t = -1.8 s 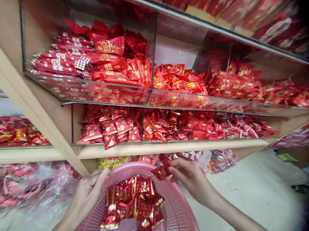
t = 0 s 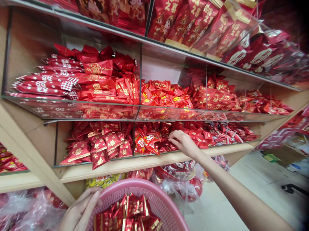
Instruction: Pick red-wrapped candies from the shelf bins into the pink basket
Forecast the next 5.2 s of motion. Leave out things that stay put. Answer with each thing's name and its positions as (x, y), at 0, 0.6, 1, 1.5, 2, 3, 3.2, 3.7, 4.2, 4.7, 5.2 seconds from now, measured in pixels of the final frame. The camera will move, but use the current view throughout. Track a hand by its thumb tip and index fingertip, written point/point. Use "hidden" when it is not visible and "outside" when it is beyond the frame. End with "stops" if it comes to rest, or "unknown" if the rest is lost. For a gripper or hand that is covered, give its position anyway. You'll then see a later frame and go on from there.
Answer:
pink plastic basket: (133, 215) (134, 216) (125, 222) (118, 227) (121, 229) (123, 227) (128, 220) (134, 210) stops
red and gold wrapped candy: hidden (170, 146) (136, 204) (136, 209) (138, 213) hidden hidden hidden hidden hidden hidden
left hand: (99, 200)/(100, 206) (99, 200)/(103, 199) (115, 192)/(124, 212) (125, 201)/(123, 215) (133, 213)/(133, 227) (104, 191)/(104, 197) (103, 189)/(102, 196) (111, 187)/(114, 176) (111, 199)/(116, 183) stops
right hand: (169, 139)/(169, 142) (179, 142)/(180, 147) (154, 211)/(144, 212) (161, 223)/(150, 212) (150, 210)/(145, 194) (132, 201)/(132, 203) (128, 200)/(128, 201) (149, 176)/(148, 183) (158, 126)/(150, 120) (161, 128)/(158, 126) (173, 128)/(170, 128)

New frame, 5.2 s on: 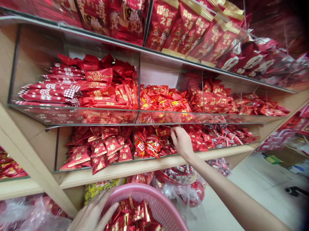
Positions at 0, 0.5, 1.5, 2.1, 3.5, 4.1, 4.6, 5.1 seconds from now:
pink plastic basket: (137, 217) (137, 218) outside (130, 229) (136, 216) outside outside outside
red and gold wrapped candy: hidden (173, 153) (141, 212) hidden hidden hidden hidden hidden
red and gold wrapped candy: hidden hidden hidden hidden hidden (163, 133) (149, 221) (143, 224)
left hand: (113, 205)/(117, 190) (114, 205)/(118, 189) (110, 196)/(113, 184) (109, 197)/(113, 184) (109, 199)/(111, 183) (111, 200)/(115, 186) stops
right hand: (173, 131)/(170, 131) (181, 151)/(180, 154) (148, 203)/(153, 210) outside (160, 123)/(159, 123) (169, 134)/(168, 136) (155, 212)/(159, 222) (143, 227)/(149, 229)

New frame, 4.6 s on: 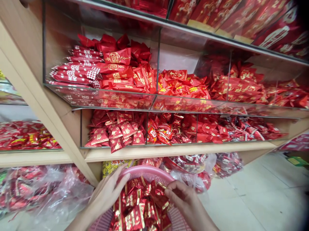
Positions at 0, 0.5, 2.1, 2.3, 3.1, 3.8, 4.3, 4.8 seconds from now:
pink plastic basket: (144, 204) (143, 205) (147, 190) (147, 190) (148, 193) (145, 204) stops
red and gold wrapped candy: (160, 195) (153, 197) hidden hidden hidden hidden hidden hidden
red and gold wrapped candy: hidden hidden hidden hidden (182, 142) (163, 183) (164, 180) (150, 183)
right hand: (166, 188)/(169, 197) (154, 199)/(159, 201) (170, 109)/(172, 108) (171, 110)/(174, 108) (190, 144)/(191, 148) (174, 183)/(176, 189) (173, 180)/(176, 187) (158, 177)/(162, 183)

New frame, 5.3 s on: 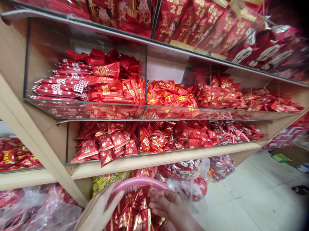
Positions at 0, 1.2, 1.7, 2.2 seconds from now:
pink plastic basket: (140, 213) hidden (144, 208) (145, 213)
right hand: (156, 191)/(156, 199) (161, 119)/(159, 113) (168, 121)/(165, 121) unknown

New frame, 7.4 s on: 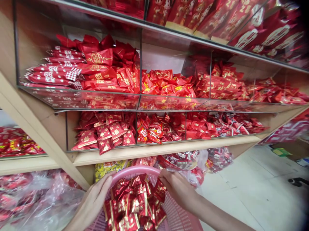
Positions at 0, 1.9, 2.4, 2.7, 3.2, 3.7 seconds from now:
red and gold wrapped candy: (160, 191) (154, 186) (154, 186) (154, 186) (154, 186) hidden
red and gold wrapped candy: hidden hidden hidden (174, 123) (164, 167) (152, 184)

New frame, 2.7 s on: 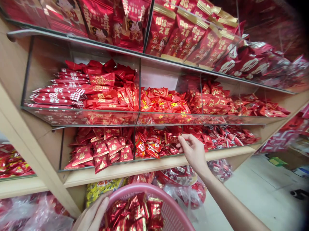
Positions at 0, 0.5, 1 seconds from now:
red and gold wrapped candy: (172, 138) (164, 186) (152, 207)
right hand: (178, 136)/(179, 139) (173, 179)/(175, 189) (147, 208)/(152, 221)

